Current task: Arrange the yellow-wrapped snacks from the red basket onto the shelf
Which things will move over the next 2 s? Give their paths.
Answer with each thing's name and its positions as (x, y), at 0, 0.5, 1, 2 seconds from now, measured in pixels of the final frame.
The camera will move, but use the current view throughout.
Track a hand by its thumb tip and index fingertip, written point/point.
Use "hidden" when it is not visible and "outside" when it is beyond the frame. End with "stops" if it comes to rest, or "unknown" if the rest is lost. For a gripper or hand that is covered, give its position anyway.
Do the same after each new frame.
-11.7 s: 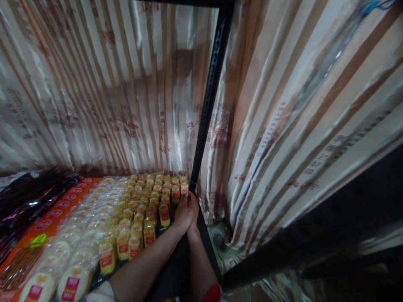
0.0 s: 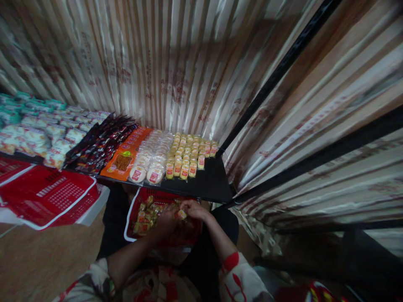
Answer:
yellow-wrapped snack with red label: (181, 215) (185, 214) (191, 201) (214, 175)
left hand: (180, 216)/(182, 211) (182, 217)/(185, 214) (189, 204)/(190, 201) (210, 179)/(211, 176)
right hand: (186, 212)/(179, 212) (188, 208)/(181, 207) (195, 197)/(193, 193) (215, 181)/(213, 177)

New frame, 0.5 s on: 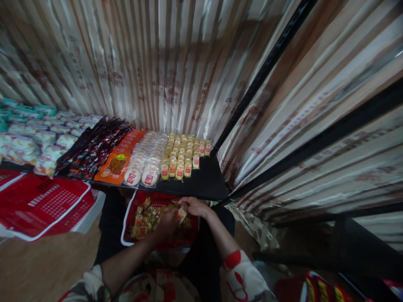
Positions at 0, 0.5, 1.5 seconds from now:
yellow-wrapped snack with red label: (182, 214) (187, 201) (208, 174)
left hand: (178, 217)/(181, 214) (186, 204)/(186, 201) (204, 177)/(206, 175)
right hand: (184, 208)/(178, 207) (191, 196)/(189, 193) (210, 180)/(208, 176)

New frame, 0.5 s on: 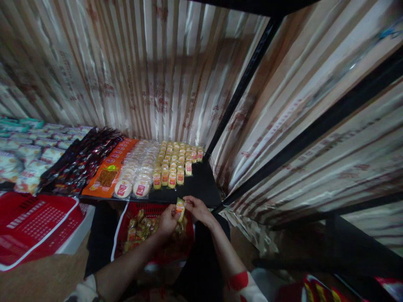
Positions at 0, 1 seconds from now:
yellow-wrapped snack with red label: (180, 210) (201, 180)
left hand: (179, 213)/(179, 210) (197, 184)/(199, 181)
right hand: (183, 204)/(182, 201) (202, 186)/(200, 182)

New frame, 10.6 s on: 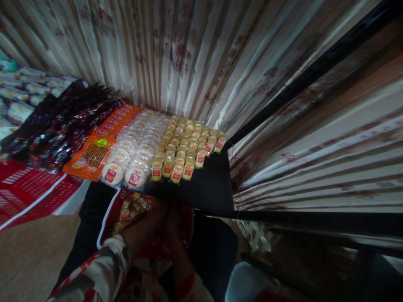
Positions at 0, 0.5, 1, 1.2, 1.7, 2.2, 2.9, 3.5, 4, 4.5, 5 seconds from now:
yellow-wrapped snack with red label: hidden hidden (166, 212) (168, 213) (177, 221) (189, 213) (211, 192) (218, 173) (216, 161) (217, 157) (212, 156)

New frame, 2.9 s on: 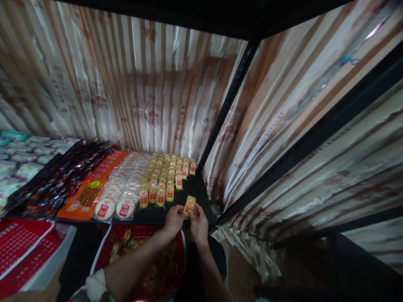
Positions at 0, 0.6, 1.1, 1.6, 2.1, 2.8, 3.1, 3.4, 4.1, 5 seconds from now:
yellow-wrapped snack with red label: (190, 206) (193, 190) (190, 181) (190, 178) (186, 178) stops
left hand: (185, 215)/(186, 212) (189, 200)/(193, 195) (190, 189)/(191, 185) (188, 187)/(188, 183) (187, 187)/(187, 182) (187, 184)/(188, 181) (186, 184)/(188, 180) (183, 183)/(185, 181) (186, 183)/(187, 181) (184, 188)/(181, 181)
right hand: (190, 211)/(192, 204) (194, 194)/(196, 189) (191, 184)/(193, 180) (192, 181)/(193, 177) (188, 180)/(188, 178) stops

